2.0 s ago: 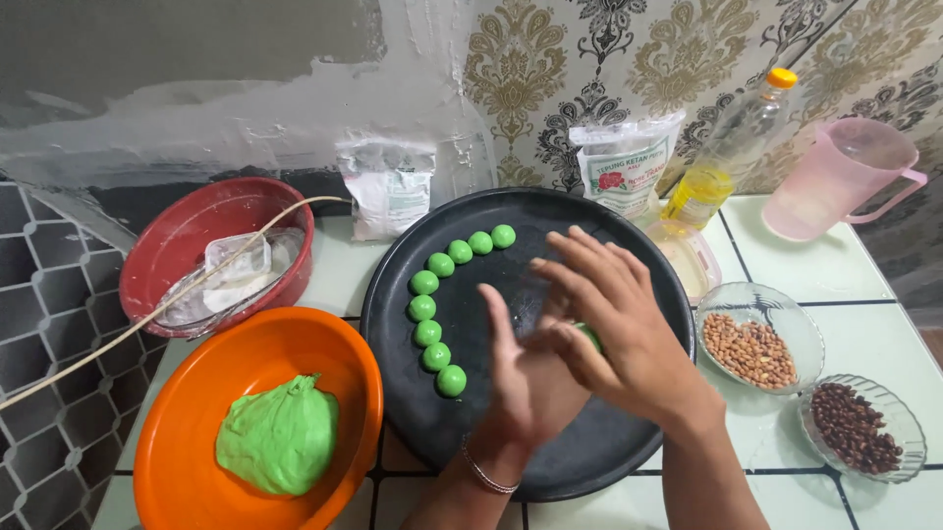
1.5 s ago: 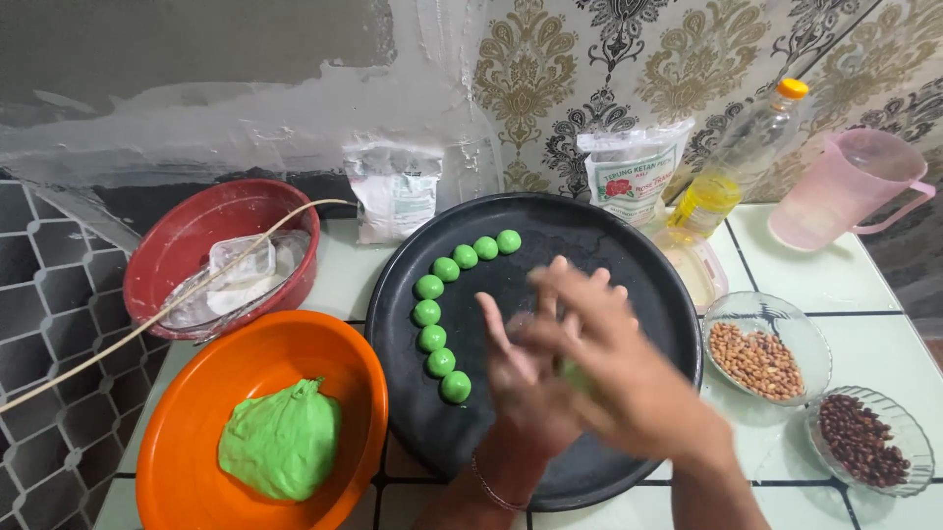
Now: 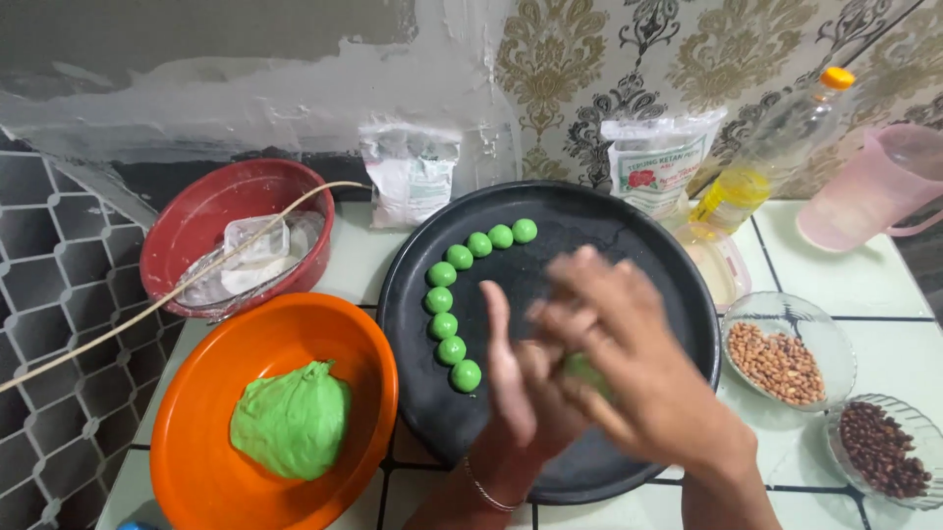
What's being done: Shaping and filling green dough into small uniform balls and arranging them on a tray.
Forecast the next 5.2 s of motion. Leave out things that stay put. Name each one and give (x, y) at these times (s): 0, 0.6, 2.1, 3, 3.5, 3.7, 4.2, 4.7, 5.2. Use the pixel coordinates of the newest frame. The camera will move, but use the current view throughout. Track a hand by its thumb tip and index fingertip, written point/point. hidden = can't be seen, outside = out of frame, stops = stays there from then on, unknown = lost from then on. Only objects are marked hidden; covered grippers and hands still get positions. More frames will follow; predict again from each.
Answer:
green dough ball: (585, 372) (566, 381) hidden (557, 387) (548, 368) (552, 357) (600, 370) (595, 366) (595, 362)
left hand: (493, 288)/(579, 270) (488, 283)/(581, 253) (459, 286)/(561, 246) (486, 295)/(593, 263) (461, 274)/(565, 231) (469, 287)/(563, 242) (513, 290)/(621, 280) (491, 291)/(594, 270) (492, 294)/(611, 259)
right hand: (552, 388)/(533, 322) (525, 463)/(480, 428) (548, 416)/(517, 398) (513, 462)/(468, 412) (718, 333)/(628, 272) (519, 405)/(495, 334) (560, 370)/(534, 311) (561, 367)/(540, 303) (546, 414)/(506, 365)

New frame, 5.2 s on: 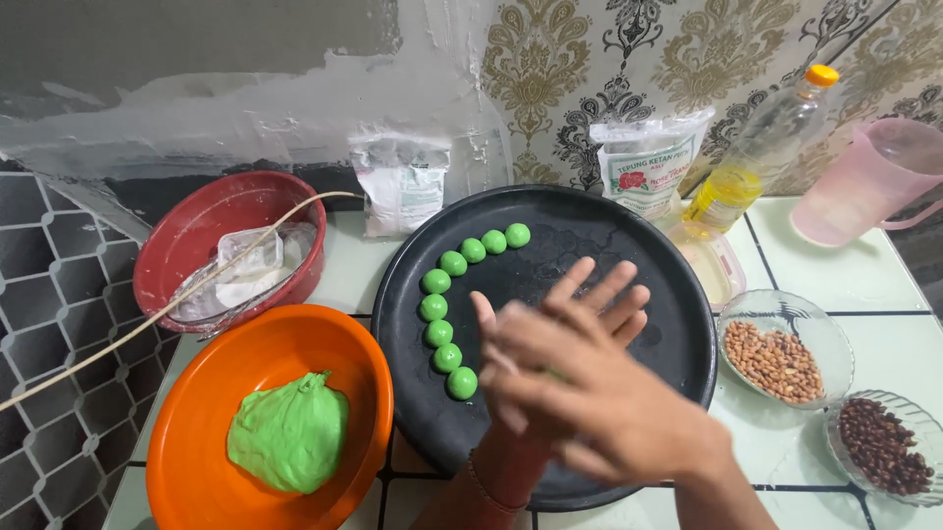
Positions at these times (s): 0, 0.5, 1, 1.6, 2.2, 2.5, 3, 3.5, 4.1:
green dough ball: (585, 368) (584, 364) (584, 359) (556, 365) (529, 370) (549, 360) (581, 378) (587, 377) (594, 376)
left hand: (481, 303)/(599, 264) (511, 324)/(592, 276) (493, 295)/(575, 255) (550, 338)/(579, 288) (442, 292)/(553, 237) (426, 310)/(526, 251) (458, 294)/(570, 248) (458, 300)/(555, 251) (499, 306)/(604, 273)
right hand: (538, 422)/(496, 374) (519, 449)/(489, 365) (542, 370)/(520, 301) (521, 432)/(496, 347) (677, 378)/(609, 279) (520, 365)/(513, 288) (562, 394)/(524, 325) (518, 432)/(484, 378) (550, 381)/(539, 316)

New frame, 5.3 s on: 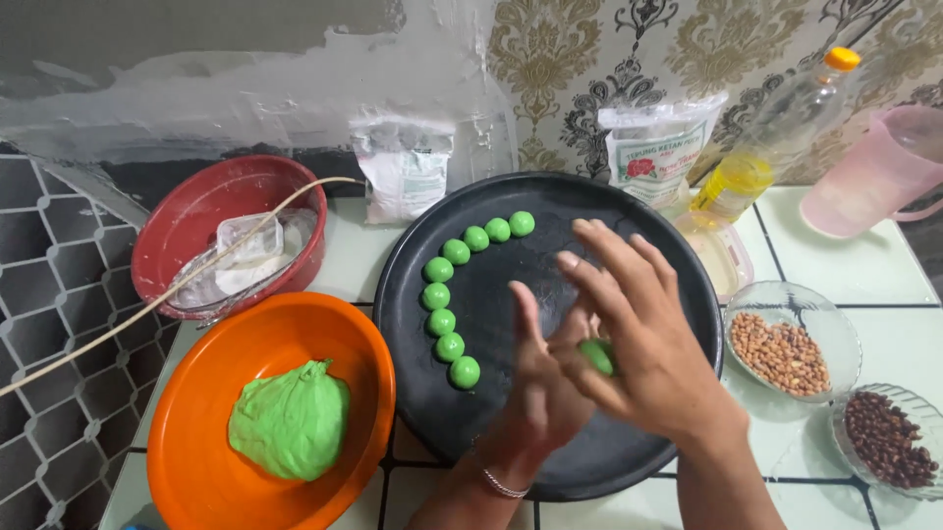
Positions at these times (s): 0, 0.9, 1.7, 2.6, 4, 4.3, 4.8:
green dough ball: (595, 358) (591, 372) (577, 367) hidden hidden hidden hidden
left hand: (505, 287)/(617, 263) (497, 281)/(607, 247) (474, 283)/(576, 251) (470, 275)/(573, 241) (481, 283)/(597, 249) (482, 285)/(590, 252) (490, 284)/(582, 248)
right hand: (563, 352)/(555, 275) (631, 427)/(593, 317) (543, 352)/(516, 309) (554, 349)/(530, 300) (528, 380)/(489, 347) (536, 436)/(486, 374) (534, 419)/(508, 330)

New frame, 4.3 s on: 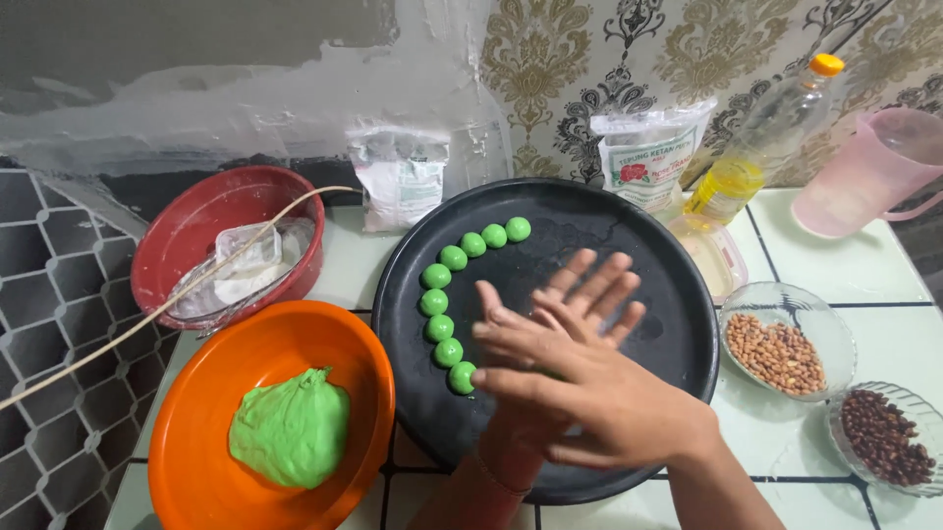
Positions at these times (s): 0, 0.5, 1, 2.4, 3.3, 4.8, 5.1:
green dough ball: hidden hidden hidden (538, 343) (480, 318) (547, 224) (545, 222)
left hand: (480, 283)/(587, 248) (488, 282)/(579, 245) (494, 278)/(587, 243) (428, 274)/(542, 220) (373, 301)/(425, 254) (570, 431)/(567, 410) (568, 425)/(566, 408)
right hand: (535, 431)/(484, 371) (531, 414)/(505, 327) (517, 378)/(503, 295) (697, 331)/(594, 266) (502, 327)/(479, 296) (569, 225)/(545, 203) (567, 236)/(549, 204)

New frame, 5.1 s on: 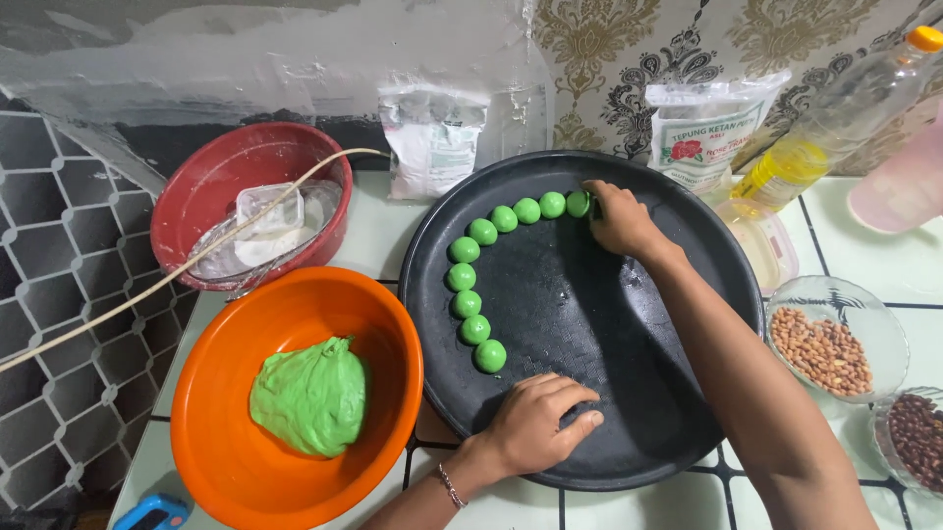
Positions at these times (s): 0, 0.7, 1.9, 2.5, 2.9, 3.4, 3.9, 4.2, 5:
small piece of green dough: hidden hidden (302, 326) (283, 341) (294, 358) (288, 346) (295, 333) (292, 329) (276, 322)
left hand: (600, 417)/(597, 400) (323, 341)/(317, 291) (324, 353)/(304, 322) (300, 347)/(293, 346) (299, 363)/(313, 341) (293, 354)/(305, 333) (293, 343)/(303, 313) (294, 340)/(299, 315) (268, 317)/(275, 316)
right hand: (601, 220)/(584, 186) (321, 374)/(327, 352) (298, 340)/(305, 322) (293, 409)/(305, 322) (281, 392)/(284, 323) (270, 394)/(274, 338) (313, 351)/(316, 348) (309, 340)/(325, 345) (295, 346)/(309, 322)

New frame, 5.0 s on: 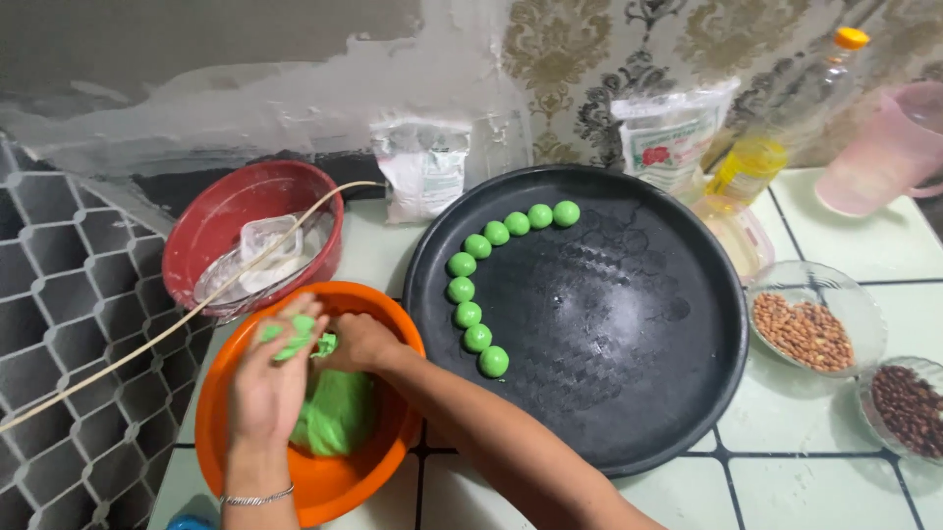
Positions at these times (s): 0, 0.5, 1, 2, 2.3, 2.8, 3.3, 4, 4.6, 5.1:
small piece of green dough: (290, 337) (276, 347) (303, 360) (291, 353) (306, 361) (339, 358) (554, 263) (687, 262) (608, 262) hidden
left hand: (283, 333)/(289, 332) (292, 328)/(293, 319) (329, 352)/(330, 349) (310, 354)/(308, 348) (306, 364)/(318, 351) (341, 397)/(359, 292) (564, 272)/(535, 203) (595, 252)/(598, 238) (599, 248)/(605, 233) (522, 239)/(573, 204)
right hand: (308, 362)/(319, 340) (309, 372)/(336, 352) (315, 387)/(321, 349) (309, 362)/(329, 360) (325, 363)/(336, 366) (346, 408)/(332, 353) (543, 311)/(571, 201) (663, 231)/(651, 215) (783, 242)/(684, 170) (552, 341)/(526, 276)

